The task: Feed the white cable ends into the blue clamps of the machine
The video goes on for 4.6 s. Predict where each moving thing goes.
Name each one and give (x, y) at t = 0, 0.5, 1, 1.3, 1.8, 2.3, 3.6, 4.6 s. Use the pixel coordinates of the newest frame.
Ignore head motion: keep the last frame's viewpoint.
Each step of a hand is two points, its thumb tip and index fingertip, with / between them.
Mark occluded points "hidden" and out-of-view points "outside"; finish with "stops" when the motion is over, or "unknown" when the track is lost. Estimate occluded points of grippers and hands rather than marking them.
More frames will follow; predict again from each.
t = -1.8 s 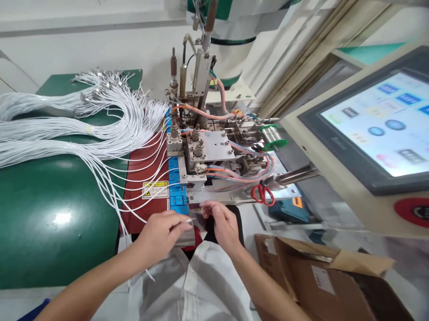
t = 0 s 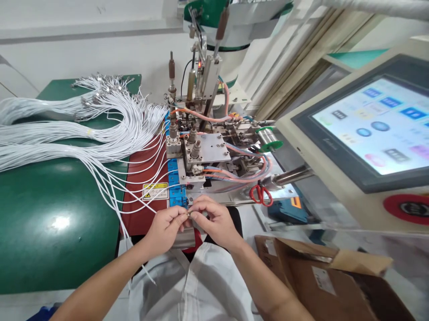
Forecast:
white cable: (141, 204) (141, 207) (142, 204) (142, 203) (134, 212) stops
left hand: (186, 214)/(187, 226) (183, 211)/(186, 216) (185, 213)/(190, 202) (185, 214)/(191, 204) (175, 207)/(181, 207) (171, 202)/(176, 204) (169, 205)/(175, 206) (168, 207)/(173, 206)
right hand: (193, 212)/(190, 214) (192, 211)/(190, 219) (192, 206)/(194, 212) (192, 205)/(195, 213) (195, 201)/(194, 206) (193, 201)/(191, 205) (193, 202)/(192, 207) (191, 195)/(194, 207)

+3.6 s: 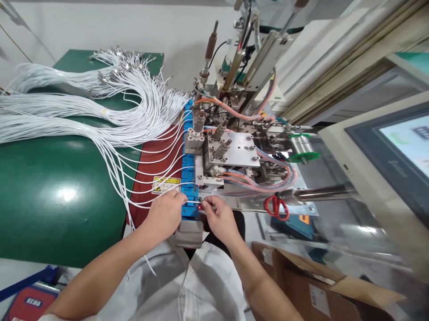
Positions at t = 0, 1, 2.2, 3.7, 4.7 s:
white cable: (139, 206) (140, 206) (137, 208) (149, 203) (149, 203)
white cable: (132, 223) (132, 223) (132, 223) (150, 215) (148, 207)
left hand: (179, 201)/(184, 203) (177, 204)/(182, 203) (182, 206)/(194, 204) (201, 221)/(209, 214) (198, 211)/(200, 213)
right hand: (205, 203)/(203, 208) (203, 195)/(204, 208) (202, 195)/(204, 207) (213, 220)/(212, 216) (211, 212)/(207, 212)

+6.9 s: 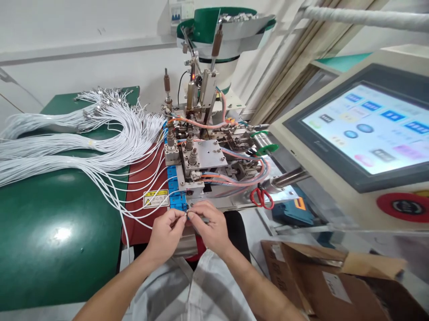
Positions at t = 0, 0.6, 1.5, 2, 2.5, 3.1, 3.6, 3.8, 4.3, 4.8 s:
left hand: (184, 218)/(186, 222) (184, 221)/(188, 227) (184, 216)/(186, 207) (183, 215)/(182, 206) (169, 212)/(180, 210) (169, 210)/(176, 210) (169, 210)/(176, 211) (169, 210)/(177, 211) (170, 210)/(177, 210) (168, 214)/(175, 212)
right hand: (192, 213)/(188, 217) (193, 217)/(190, 221) (191, 211)/(189, 212) (193, 214)/(190, 215) (193, 208)/(192, 212) (193, 208)/(192, 213) (194, 208)/(192, 209) (193, 208)/(191, 210) (192, 204)/(191, 208) (192, 204)/(193, 211)

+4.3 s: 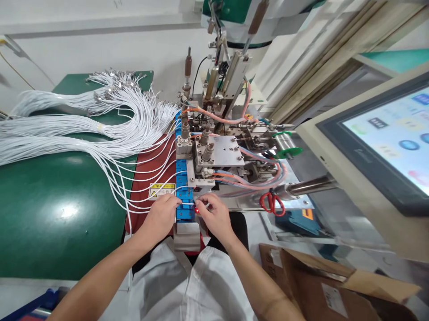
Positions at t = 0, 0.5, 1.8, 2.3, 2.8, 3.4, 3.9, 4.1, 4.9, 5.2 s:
white cable: (130, 224) (130, 224) (137, 223) (154, 207) (155, 204) (156, 204) (155, 205) (146, 216) (152, 211) (151, 209)
left hand: (175, 204)/(182, 205) (173, 208)/(181, 206) (165, 255)/(163, 267) (201, 220)/(206, 211) (198, 211)/(205, 210) (199, 214)/(203, 217) (197, 214)/(200, 218) (196, 223)/(196, 234) (195, 214)/(198, 217) (195, 212)/(196, 215)
right hand: (199, 201)/(197, 205) (199, 201)/(199, 208) (219, 213)/(213, 223) (212, 216)/(207, 217) (214, 215)/(208, 210) (207, 214)/(204, 215) (206, 211)/(203, 214) (205, 219)/(202, 223) (205, 210)/(202, 212) (206, 211)/(203, 215)

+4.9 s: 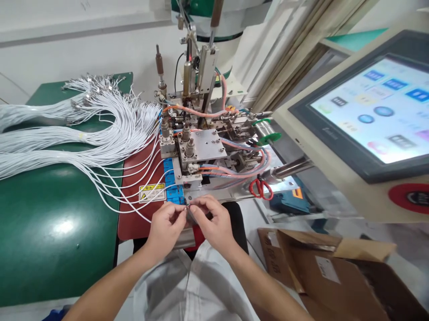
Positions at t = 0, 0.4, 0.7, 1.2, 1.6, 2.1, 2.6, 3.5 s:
white cable: (141, 215) (140, 213) (141, 214) (130, 219) stops
left hand: (185, 211)/(188, 214) (184, 210)/(186, 213) (184, 212)/(187, 200) (175, 208)/(181, 202) (169, 204)/(174, 205) stops
right hand: (193, 207)/(191, 209) (194, 207)/(192, 211) (192, 205)/(192, 212) (191, 201)/(191, 207) (189, 200)/(188, 205) (189, 198)/(189, 202) (190, 199)/(190, 203) (191, 195)/(192, 205)

